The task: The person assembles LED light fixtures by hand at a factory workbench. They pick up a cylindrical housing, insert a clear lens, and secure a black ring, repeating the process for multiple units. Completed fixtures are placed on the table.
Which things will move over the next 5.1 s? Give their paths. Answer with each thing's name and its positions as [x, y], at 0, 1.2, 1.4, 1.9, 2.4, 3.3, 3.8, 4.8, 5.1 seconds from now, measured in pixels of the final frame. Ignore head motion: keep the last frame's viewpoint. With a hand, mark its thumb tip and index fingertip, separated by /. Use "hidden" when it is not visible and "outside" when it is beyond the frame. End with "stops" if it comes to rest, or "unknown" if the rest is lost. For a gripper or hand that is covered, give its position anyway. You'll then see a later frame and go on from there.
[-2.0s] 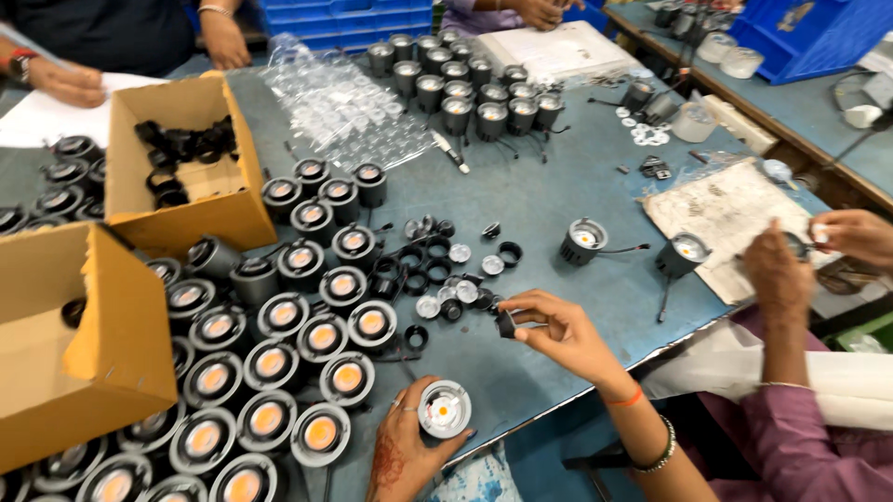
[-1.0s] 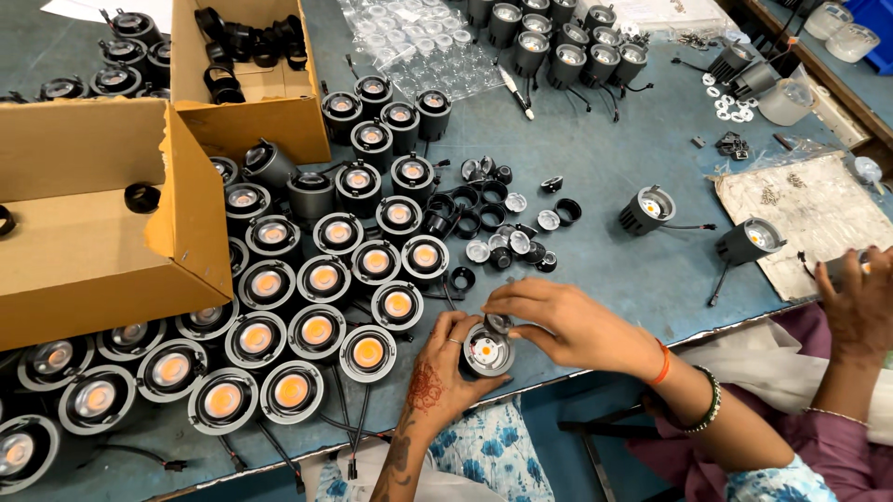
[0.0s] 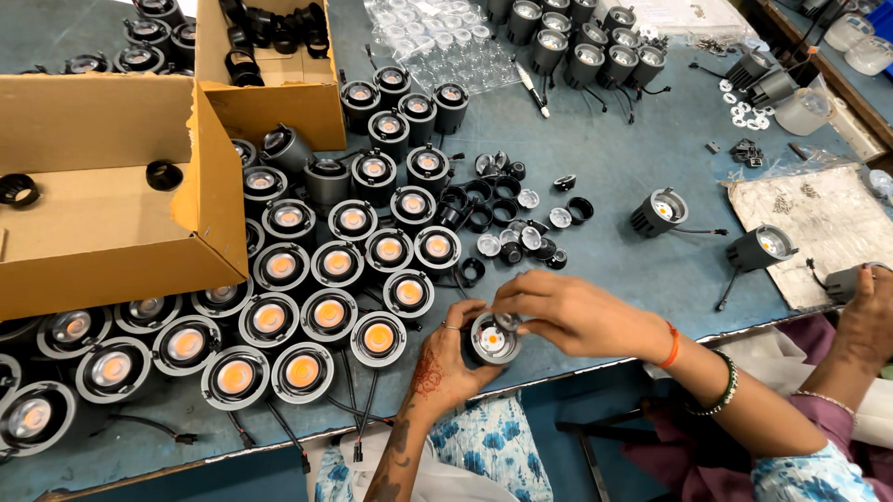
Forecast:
clear lens in black cup: [508, 319] [500, 339] [500, 340] [498, 340] [499, 341] [504, 337] [498, 337] [488, 330] [490, 332]
black plastic retaining ring: [579, 209] [579, 209] [579, 209] [579, 209] [579, 209] [579, 209] [579, 209] [598, 224] [568, 269]
right hand: [524, 333]/[496, 310] [526, 350]/[491, 336] [521, 354]/[491, 334] [509, 355]/[495, 330] [521, 365]/[490, 329] [516, 352]/[494, 329] [545, 278]/[532, 262] [589, 243]/[586, 199] [575, 291]/[565, 251]

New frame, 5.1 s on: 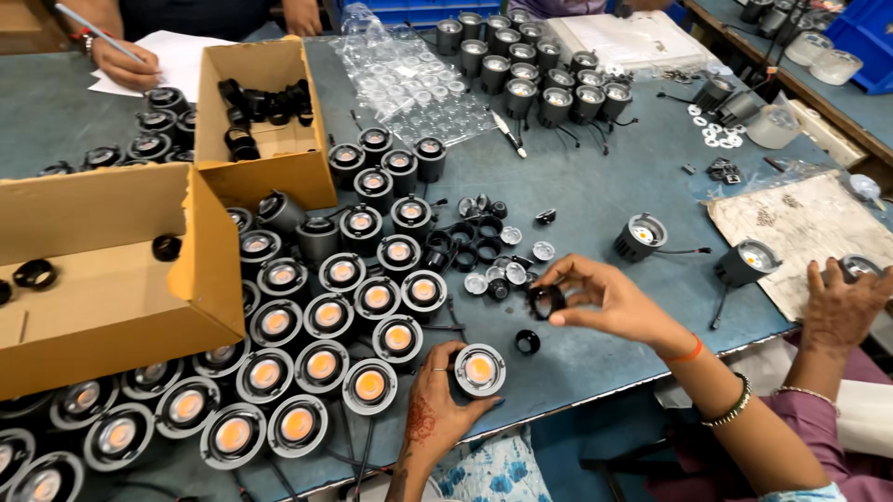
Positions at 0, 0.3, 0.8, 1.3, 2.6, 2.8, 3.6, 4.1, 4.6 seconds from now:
black plastic retaining ring: [546, 301] [505, 350] [467, 376] [470, 372] [471, 370] [469, 371] [474, 369] stops
right hand: [553, 322]/[541, 284] [516, 376]/[504, 357] [497, 400]/[473, 359] [480, 395]/[473, 355] [481, 399]/[477, 347] [482, 397]/[460, 356] [478, 397]/[474, 352] [480, 396]/[475, 351] [489, 403]/[489, 350]

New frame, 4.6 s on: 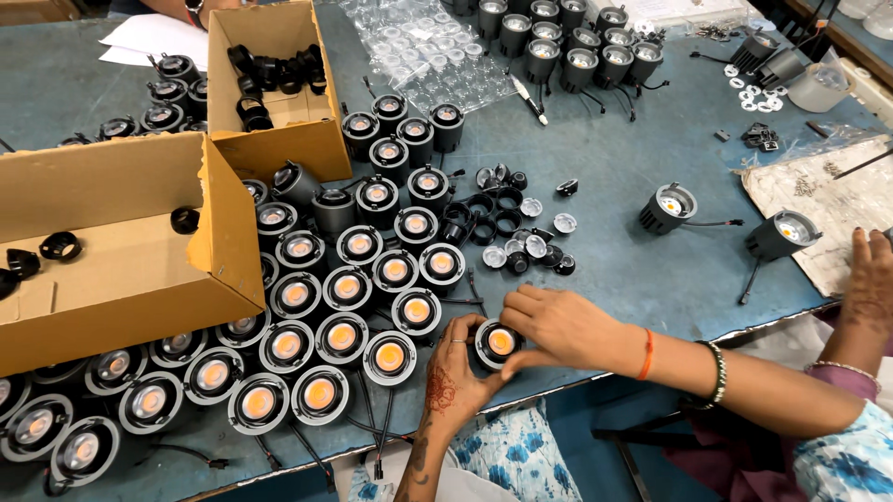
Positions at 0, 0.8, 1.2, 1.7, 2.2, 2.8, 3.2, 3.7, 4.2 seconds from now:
right hand: [510, 373]/[510, 321] [508, 383]/[488, 324] [518, 375]/[483, 327] [520, 364]/[489, 337] [501, 366]/[490, 327] [515, 373]/[481, 342] [513, 367]/[488, 340] [507, 367]/[494, 326] [499, 371]/[499, 326]

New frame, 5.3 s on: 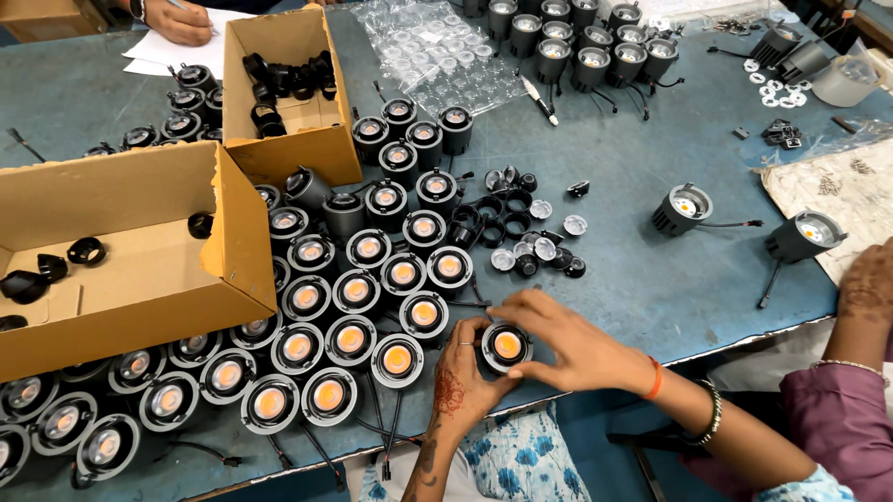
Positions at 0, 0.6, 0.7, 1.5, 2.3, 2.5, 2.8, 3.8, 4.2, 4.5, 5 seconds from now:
grey cylindrical LED housing with cable: [505, 349] [505, 348] [501, 346] [508, 376] [480, 398] [477, 400] [482, 397] [481, 400] [483, 401] [481, 398] [491, 405]
left hand: [520, 372]/[488, 325] [520, 369]/[488, 327] [517, 370]/[487, 325] [468, 377]/[471, 338] [462, 374]/[461, 381] [458, 374]/[462, 383] [471, 380]/[468, 388] [471, 375]/[464, 386] [472, 373]/[472, 386] [471, 370]/[469, 381] [481, 374]/[477, 377]
right hand: [512, 377]/[496, 317] [511, 374]/[497, 330] [508, 370]/[504, 326] [507, 423]/[530, 358] [490, 386]/[498, 376] [504, 397]/[509, 390] [498, 386]/[502, 378] [548, 369]/[563, 362] [500, 384]/[512, 374] [500, 389]/[513, 380] [527, 416]/[511, 379]

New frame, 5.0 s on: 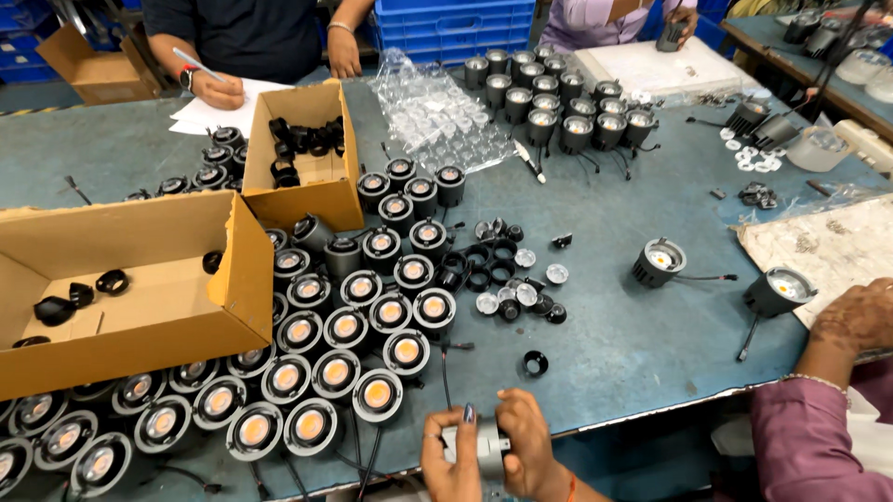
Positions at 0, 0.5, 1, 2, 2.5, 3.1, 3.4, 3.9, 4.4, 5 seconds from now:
grey cylindrical LED housing with cable: [477, 448] [541, 418] [509, 433] [483, 385] [479, 397] [476, 412] [472, 414] [468, 409] [467, 408] [463, 401]
left hand: [470, 416]/[467, 420] [505, 449]/[465, 392] [528, 474]/[511, 388] [500, 404]/[476, 353] [502, 415]/[471, 365] [498, 435]/[475, 376] [492, 427]/[472, 376] [492, 430]/[468, 370] [488, 421]/[457, 355] [488, 427]/[456, 356]
right hand: [510, 459]/[498, 421] [590, 399]/[541, 378] [534, 447]/[507, 401] [484, 399]/[472, 360] [468, 407]/[480, 376] [482, 435]/[483, 390] [469, 427]/[477, 390] [465, 425]/[475, 390] [464, 427]/[470, 390] [456, 418]/[453, 376]

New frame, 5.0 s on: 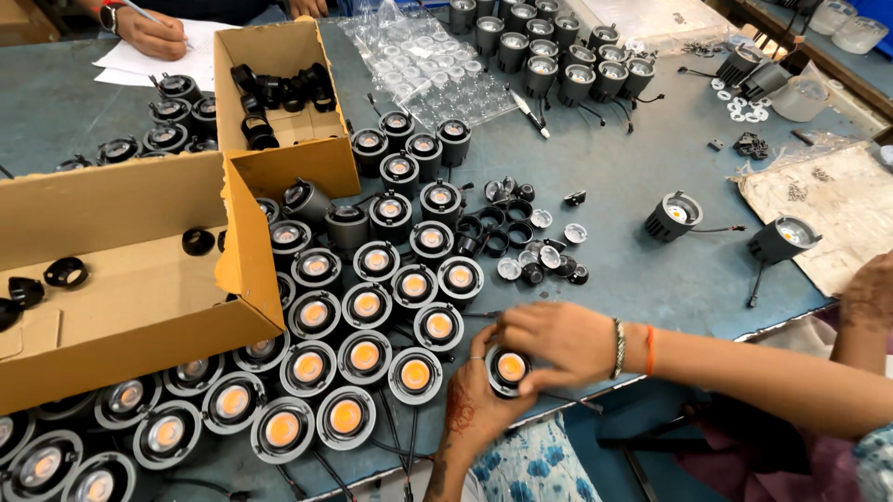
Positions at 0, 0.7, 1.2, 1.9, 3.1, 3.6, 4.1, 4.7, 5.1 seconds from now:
grey cylindrical LED housing with cable: [508, 370] [503, 360] [501, 366] [499, 365] [470, 155] [469, 169] [473, 165] [465, 171] [465, 171]
left hand: [538, 393]/[494, 323] [539, 382]/[490, 321] [533, 379]/[487, 319] [532, 376]/[480, 319] [502, 360]/[495, 328] [501, 362]/[497, 337] stops
right hand: [522, 389]/[506, 346] [523, 339]/[516, 334] [519, 384]/[514, 350] [509, 387]/[504, 353] [489, 167]/[449, 139] [483, 176]/[453, 156] [475, 179]/[463, 157] [554, 197]/[575, 134] [656, 227]/[695, 199]

